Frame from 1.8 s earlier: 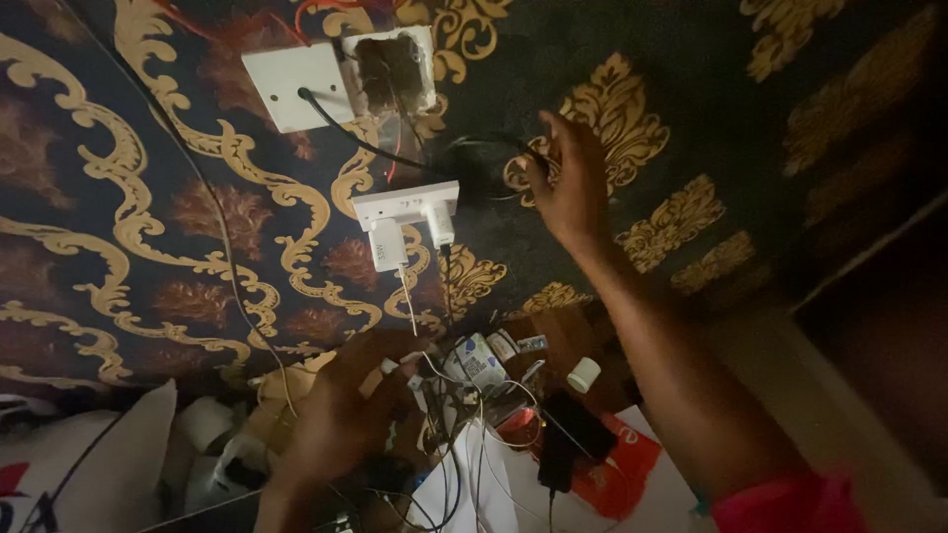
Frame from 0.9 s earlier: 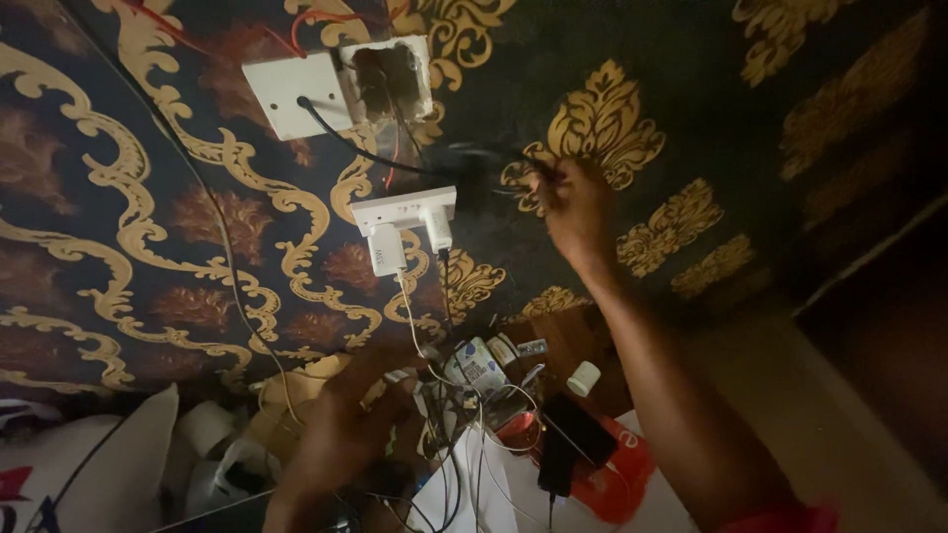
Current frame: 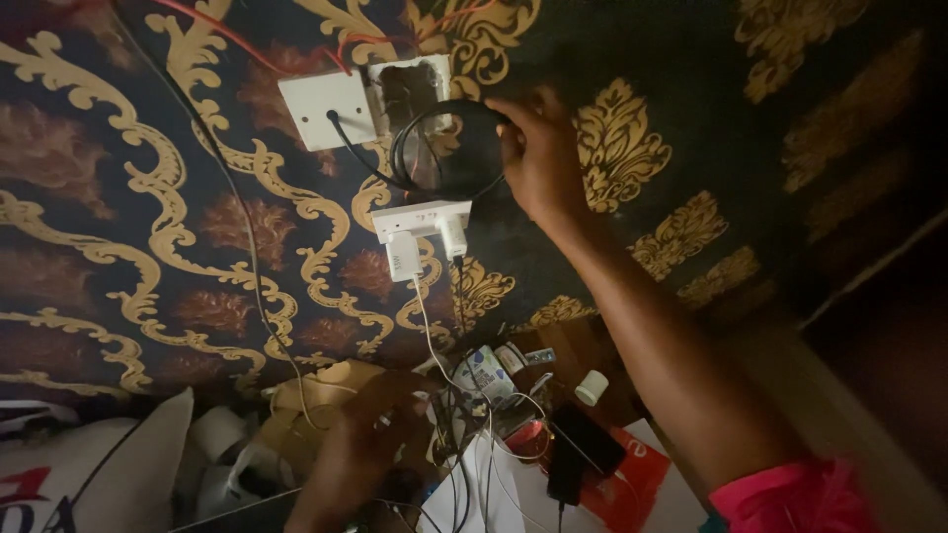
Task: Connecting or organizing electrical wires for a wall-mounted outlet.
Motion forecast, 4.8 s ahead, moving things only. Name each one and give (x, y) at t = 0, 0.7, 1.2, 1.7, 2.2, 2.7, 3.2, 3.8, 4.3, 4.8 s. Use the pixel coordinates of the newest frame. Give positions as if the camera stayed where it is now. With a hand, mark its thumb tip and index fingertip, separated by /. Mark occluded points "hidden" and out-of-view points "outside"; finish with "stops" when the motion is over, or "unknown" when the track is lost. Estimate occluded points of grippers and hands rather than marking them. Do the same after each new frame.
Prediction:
black coaxial cable: (441, 108) (429, 128) (441, 111) (443, 126) (469, 177) (464, 212) (446, 225) (467, 179) (410, 192) (370, 179)
left hand: (418, 412)/(430, 392) (413, 427)/(423, 408) (417, 432)/(426, 416) (414, 443)/(427, 429) (424, 443)/(437, 425) (430, 444)/(449, 426) (432, 444)/(452, 421) (417, 351)/(413, 310) (392, 239)/(364, 182) (293, 205)/(280, 181)
right hand: (502, 128)/(493, 100) (497, 136)/(494, 120) (524, 109)/(523, 93) (518, 156)/(528, 122) (526, 197)/(547, 155) (517, 252)/(526, 202) (500, 268)/(507, 225) (540, 201)/(544, 186) (473, 209)/(468, 170) (448, 218)/(448, 157)

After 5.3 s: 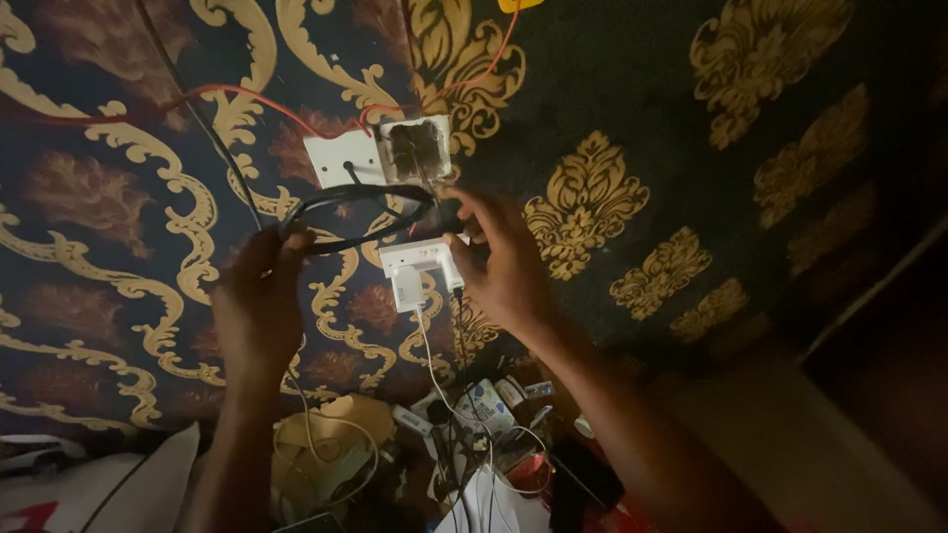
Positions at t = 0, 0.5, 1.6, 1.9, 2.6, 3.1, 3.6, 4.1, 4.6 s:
black coaxial cable: (360, 194) (378, 233) (420, 257) (426, 249) (434, 244) (436, 270) (419, 286) (401, 280) (423, 278)
left hand: (297, 239)/(302, 229) (307, 245)/(312, 244) (335, 255)/(346, 231) (350, 251)/(366, 232) (387, 239)/(390, 234) (385, 265)/(390, 252) (350, 286)/(361, 274) (249, 310)/(261, 302) (320, 354)/(345, 327)
right hand: (448, 239)/(450, 190) (440, 257)/(448, 198) (445, 281)/(447, 255) (451, 267)/(437, 286) (448, 278)/(438, 279) (449, 316)/(458, 285) (453, 322)/(453, 308) (435, 335)/(441, 314) (454, 301)/(448, 303)

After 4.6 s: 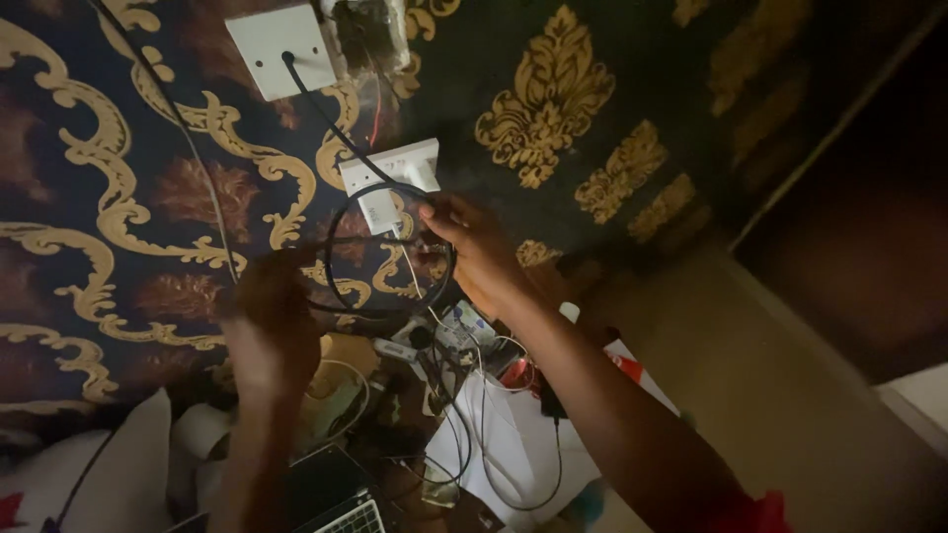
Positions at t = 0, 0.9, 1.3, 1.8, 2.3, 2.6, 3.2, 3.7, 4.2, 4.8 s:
black coaxial cable: (388, 187) (404, 188) (377, 206) (404, 187) (411, 180) (395, 210) (385, 212) (377, 250) (424, 193) (422, 190)
left hand: (287, 284)/(310, 250) (337, 247)/(348, 247) (326, 255)/(329, 253) (350, 242)/(348, 242) (360, 231)/(371, 224) (316, 231)/(328, 240) (326, 233)/(323, 219) (333, 236)/(323, 212) (342, 245)/(334, 219) (328, 235)/(323, 218)
right hand: (426, 208)/(418, 212) (450, 173)/(409, 203) (435, 177)/(372, 208) (469, 189)/(404, 200) (406, 194)/(385, 209) (492, 132)/(483, 128) (472, 195)/(470, 195) (422, 258)/(412, 249) (478, 219)/(423, 233) (464, 242)/(426, 171)

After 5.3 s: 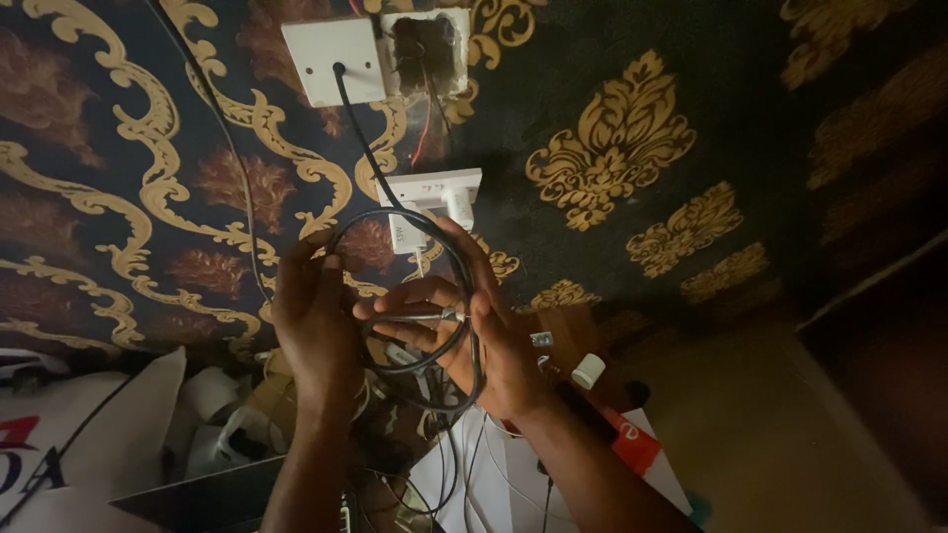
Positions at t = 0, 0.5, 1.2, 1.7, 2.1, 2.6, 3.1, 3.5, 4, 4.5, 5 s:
black coaxial cable: (438, 235) (438, 236) (439, 234) (442, 257) (464, 267) (503, 270) (443, 277) (412, 228) (414, 230) (459, 242) (460, 261)
left hand: (332, 260)/(332, 239) (332, 262)/(332, 241) (330, 258)/(331, 237) (334, 264)/(336, 246) (346, 270)/(346, 252) (387, 278)/(384, 248) (397, 291)/(413, 241) (415, 304)/(415, 245) (351, 300)/(334, 266) (286, 386)/(262, 340) (435, 405)/(420, 382)
right hand: (481, 292)/(439, 218) (484, 292)/(439, 219) (420, 321)/(404, 303) (556, 230)/(539, 199) (678, 248)/(672, 208) (814, 216)/(807, 222) (563, 232)/(557, 212) (441, 255)/(446, 244) (368, 358)/(372, 322) (493, 243)/(477, 226) (527, 241)/(504, 221)

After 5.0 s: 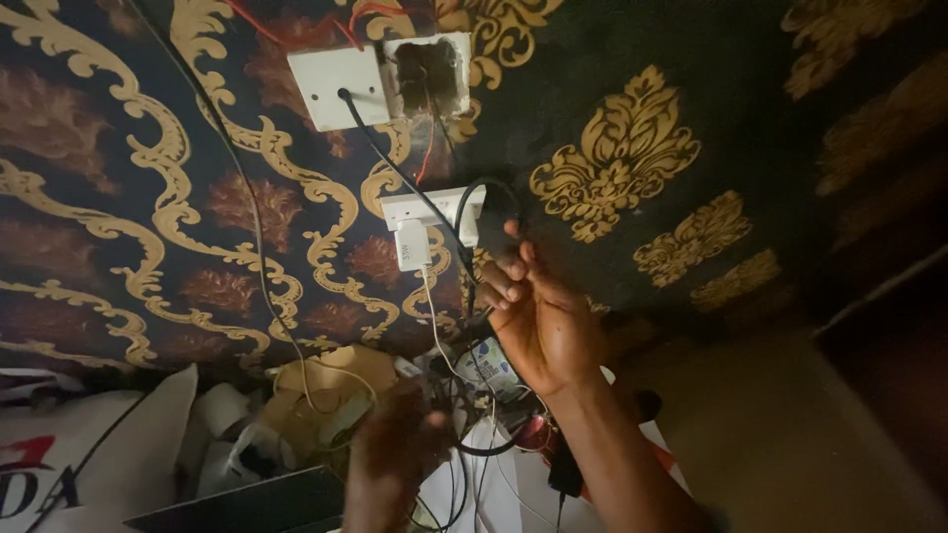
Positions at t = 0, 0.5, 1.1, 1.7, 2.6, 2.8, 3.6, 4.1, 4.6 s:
black coaxial cable: (468, 269) (399, 253) (375, 245) (360, 240) (393, 218) (387, 203) (386, 175) (399, 186) (429, 201)
left hand: (444, 413)/(430, 390) (497, 404)/(504, 391) (442, 368)/(424, 307) (407, 361)/(417, 333) (348, 385)/(344, 366) (322, 376)/(304, 347) (366, 392)/(398, 351) (316, 283)/(341, 258) (366, 241)/(351, 206)
right hand: (534, 250)/(511, 230) (490, 300)/(471, 280) (418, 331)/(423, 293) (421, 301)/(419, 285) (744, 190)/(712, 198) (776, 180)/(739, 187) (800, 174)/(773, 175) (774, 178)/(739, 171) (758, 182)/(732, 179)

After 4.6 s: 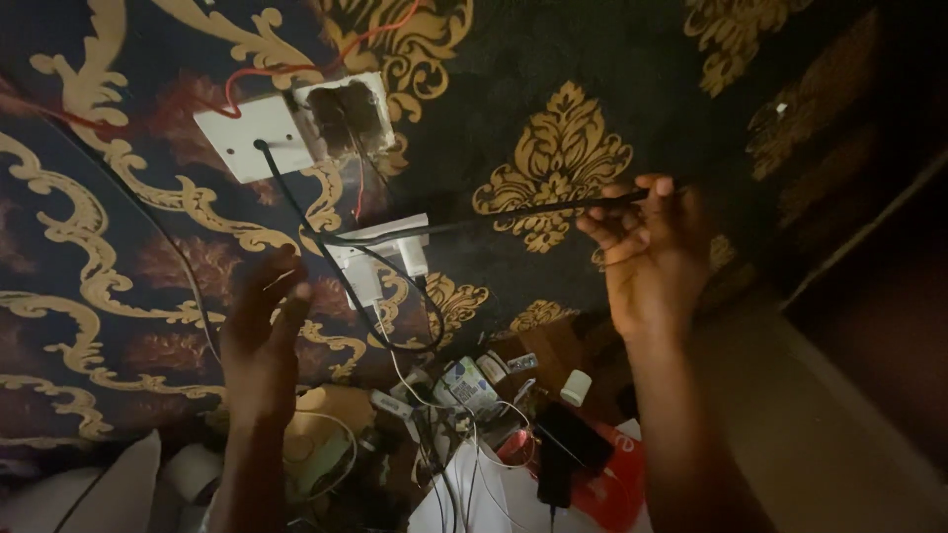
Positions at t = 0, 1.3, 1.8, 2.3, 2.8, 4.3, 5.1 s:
black coaxial cable: (363, 243) (360, 314) (335, 305) (327, 285) (319, 285) (317, 314) (343, 258)
left hand: (303, 291)/(287, 258) (234, 210)/(250, 192) (150, 205)/(175, 190) (151, 226)/(178, 193) (179, 203)/(234, 184) (188, 208)/(226, 192) (201, 204)/(222, 203)
right hand: (665, 185)/(644, 184) (508, 297)/(484, 301) (464, 285)/(448, 287) (452, 259)/(437, 268) (439, 248)/(426, 259) (396, 207)/(412, 188) (504, 90)/(506, 100)

